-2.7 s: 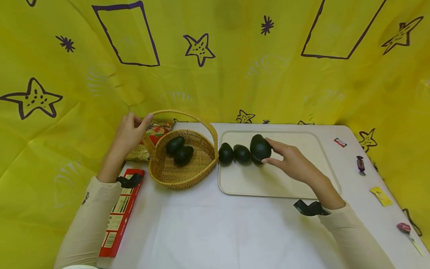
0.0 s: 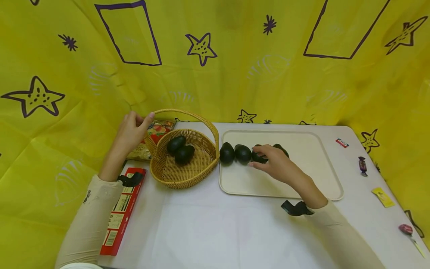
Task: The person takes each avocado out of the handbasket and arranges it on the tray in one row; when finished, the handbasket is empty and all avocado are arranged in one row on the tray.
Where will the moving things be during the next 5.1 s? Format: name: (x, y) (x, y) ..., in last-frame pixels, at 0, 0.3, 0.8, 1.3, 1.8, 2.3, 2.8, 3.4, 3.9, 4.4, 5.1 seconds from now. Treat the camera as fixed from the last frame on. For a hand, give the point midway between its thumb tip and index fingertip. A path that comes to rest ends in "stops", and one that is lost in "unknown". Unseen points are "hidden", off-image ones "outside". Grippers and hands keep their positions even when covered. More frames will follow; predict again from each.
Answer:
dark green avocado: (185, 155) (185, 155) (185, 155) (183, 155) (182, 155) (183, 155) (186, 155) (189, 156) (201, 165) (234, 172) (291, 154)
right hand: (254, 157) (221, 165) (186, 162) (185, 162) (185, 161) (187, 160) (191, 161) (192, 157) (204, 164) (241, 174) (299, 156)

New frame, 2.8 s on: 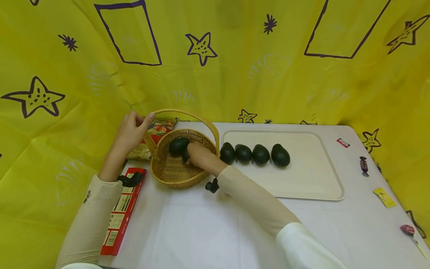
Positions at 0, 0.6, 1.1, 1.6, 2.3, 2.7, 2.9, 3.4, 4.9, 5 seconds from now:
dark green avocado: (186, 155) (189, 156) (201, 165) (234, 172) (291, 154) (302, 154) (301, 155) (298, 156) stops
right hand: (191, 161) (192, 157) (205, 164) (241, 174) (299, 157) (308, 154) (307, 155) (304, 157) (265, 155) (252, 158)

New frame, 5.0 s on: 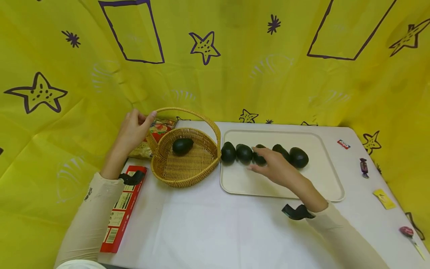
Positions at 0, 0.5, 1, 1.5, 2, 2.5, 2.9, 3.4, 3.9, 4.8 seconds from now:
right hand: (254, 158) (200, 167) (186, 154) (183, 147) (184, 147) (183, 151) (184, 151) (183, 148) (183, 151) (189, 153)

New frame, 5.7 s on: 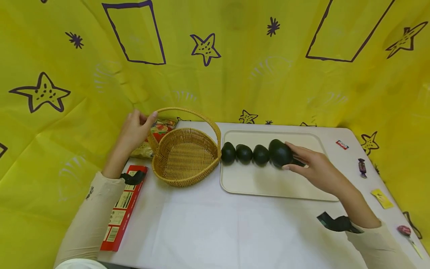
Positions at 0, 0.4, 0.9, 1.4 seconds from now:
dark green avocado: (280, 153) (319, 154) (318, 157) (314, 157)
right hand: (288, 156) (326, 155) (325, 158) (320, 156)

